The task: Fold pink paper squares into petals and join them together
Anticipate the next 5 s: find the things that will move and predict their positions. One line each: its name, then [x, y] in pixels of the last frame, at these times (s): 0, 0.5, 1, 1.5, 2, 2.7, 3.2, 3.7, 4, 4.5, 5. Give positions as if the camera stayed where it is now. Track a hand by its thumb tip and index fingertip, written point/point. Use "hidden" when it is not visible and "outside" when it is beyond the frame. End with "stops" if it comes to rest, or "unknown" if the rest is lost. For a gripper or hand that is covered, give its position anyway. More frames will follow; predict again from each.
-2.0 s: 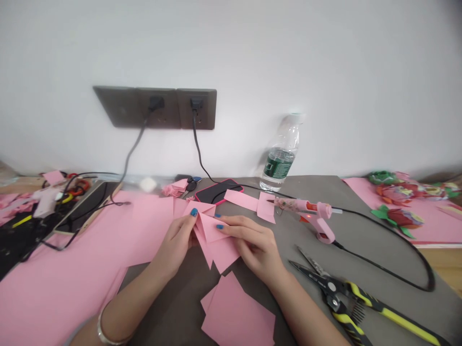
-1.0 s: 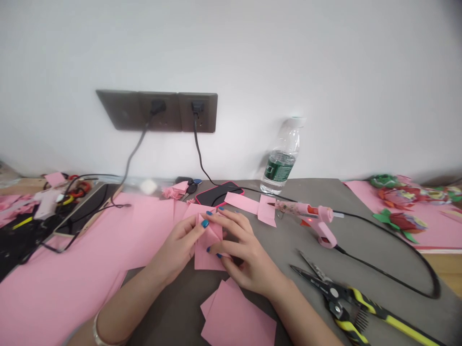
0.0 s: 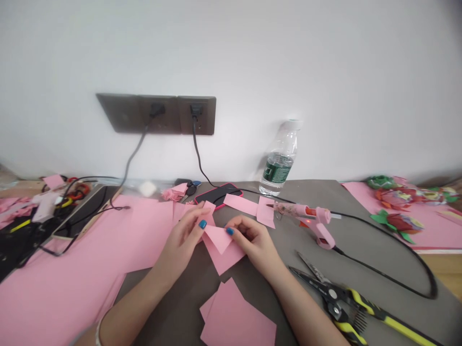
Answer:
pink paper square being folded into a petal: [220, 245] [216, 243] [216, 245] [222, 250] [223, 251] [226, 256] [229, 244] [230, 244] [230, 243] [229, 250] [229, 252]
left hand: [206, 218]/[212, 213] [211, 223]/[215, 219] [216, 226]/[225, 229] [222, 236]/[234, 233] [222, 237]/[230, 248] [220, 242]/[221, 222] [220, 240]/[221, 234] [222, 240]/[221, 243] [223, 240]/[220, 246] [221, 240]/[217, 250] [219, 244]/[215, 254]
right hand: [227, 226]/[227, 233] [226, 232]/[228, 235] [227, 235]/[227, 231] [226, 236]/[209, 220] [224, 236]/[209, 217] [224, 235]/[224, 242] [227, 230]/[224, 232] [227, 231]/[224, 234] [227, 231]/[223, 234] [228, 230]/[223, 236] [239, 222]/[231, 229]

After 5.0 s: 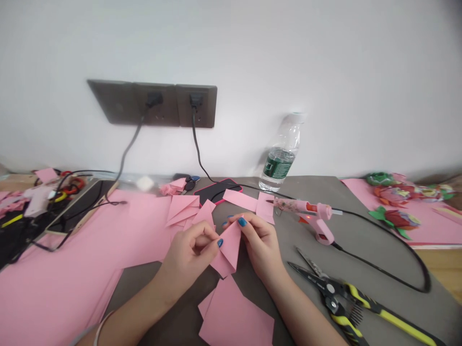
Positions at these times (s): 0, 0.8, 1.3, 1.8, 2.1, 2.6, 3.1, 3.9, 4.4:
pink paper square being folded into a petal: [229, 248] [225, 230] [226, 232] [227, 229] [227, 226] [232, 251] [229, 246] [232, 230] [232, 229]
left hand: [219, 239]/[214, 250] [206, 235]/[215, 244] [205, 235]/[212, 243] [206, 234]/[213, 245] [207, 236]/[211, 247] [227, 258]/[229, 236] [210, 224]/[209, 230] [210, 228]/[213, 223] [211, 225]/[212, 221]
right hand: [239, 217]/[230, 225] [243, 221]/[239, 221] [239, 223]/[239, 224] [245, 223]/[245, 222] [243, 231]/[237, 218] [233, 221]/[238, 223] [225, 232]/[228, 229] [234, 219]/[233, 224] [234, 219]/[234, 223]

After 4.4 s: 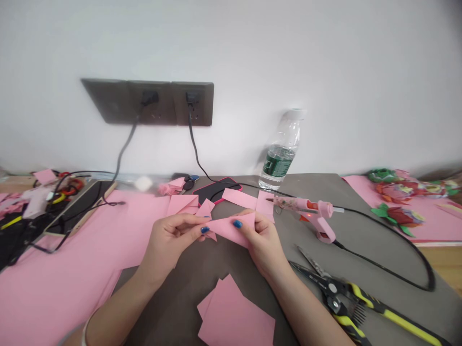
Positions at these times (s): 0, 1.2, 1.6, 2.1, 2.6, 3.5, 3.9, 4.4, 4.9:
left hand: [209, 225]/[210, 221] [212, 225]/[216, 222] [211, 223]/[215, 222] [208, 224]/[214, 220] [203, 221]/[208, 219] [208, 227]/[218, 226] [206, 224]/[215, 220] [211, 234]/[219, 230] [209, 236]/[220, 231]
right hand: [233, 219]/[232, 223] [234, 218]/[232, 222] [235, 219]/[233, 222] [236, 219]/[234, 222] [236, 220]/[233, 224] [237, 220]/[236, 224] [237, 220]/[237, 225] [230, 229]/[230, 231] [231, 230]/[231, 232]

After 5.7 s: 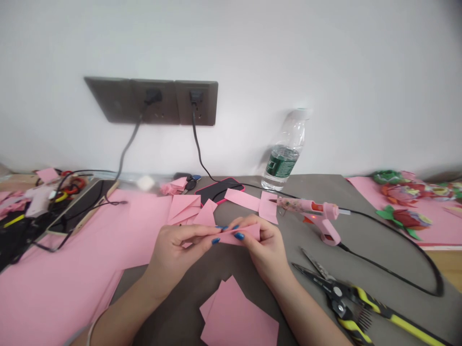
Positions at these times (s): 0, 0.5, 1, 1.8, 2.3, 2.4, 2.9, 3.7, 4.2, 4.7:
pink paper square being folded into a petal: [238, 235] [238, 234] [228, 224] [227, 232] [230, 238] [231, 237] [230, 238] [228, 258] [227, 276] [223, 276]
left hand: [212, 236]/[224, 231] [213, 237]/[223, 231] [201, 229]/[212, 237] [218, 233]/[219, 243] [219, 235]/[228, 235] [219, 237]/[226, 236] [221, 239]/[229, 237] [217, 252]/[202, 259] [219, 258]/[204, 263] [215, 265]/[199, 263]
right hand: [235, 231]/[234, 231] [237, 231]/[236, 232] [275, 226]/[242, 208] [232, 225]/[234, 226] [227, 228]/[229, 238] [229, 227]/[232, 237] [228, 227]/[231, 236] [225, 235]/[229, 250] [233, 226]/[234, 243] [234, 226]/[242, 240]

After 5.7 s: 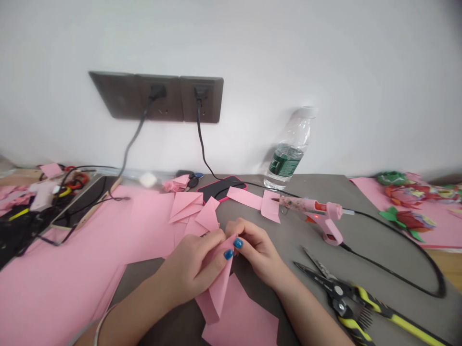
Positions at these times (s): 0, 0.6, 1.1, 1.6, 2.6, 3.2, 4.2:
pink paper square being folded into a petal: [219, 279] [218, 285] [218, 273] [219, 270] [234, 251] [234, 249] [231, 257]
left hand: [228, 251]/[213, 263] [223, 252]/[218, 269] [221, 248]/[214, 264] [219, 246]/[215, 262] [228, 242]/[210, 258] [227, 241]/[208, 262] [223, 244]/[206, 262]
right hand: [234, 236]/[232, 249] [236, 245]/[239, 256] [235, 236]/[234, 249] [239, 229]/[235, 242] [232, 229]/[233, 244] [233, 229]/[234, 245] [240, 223]/[236, 250]

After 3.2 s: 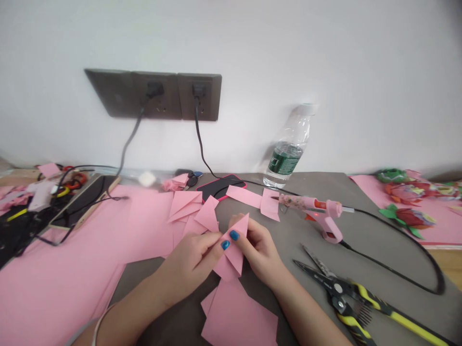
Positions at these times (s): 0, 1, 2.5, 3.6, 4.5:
pink paper square being folded into a petal: [233, 248] [230, 256] [231, 246] [222, 283] [213, 260]
left hand: [226, 240]/[207, 261] [222, 243]/[205, 261] [217, 238]/[204, 258] [222, 239]/[210, 254] [203, 216]/[193, 236]
right hand: [232, 227]/[233, 244] [239, 221]/[235, 249] [241, 225]/[242, 249] [215, 252]/[231, 269] [218, 244]/[242, 258]

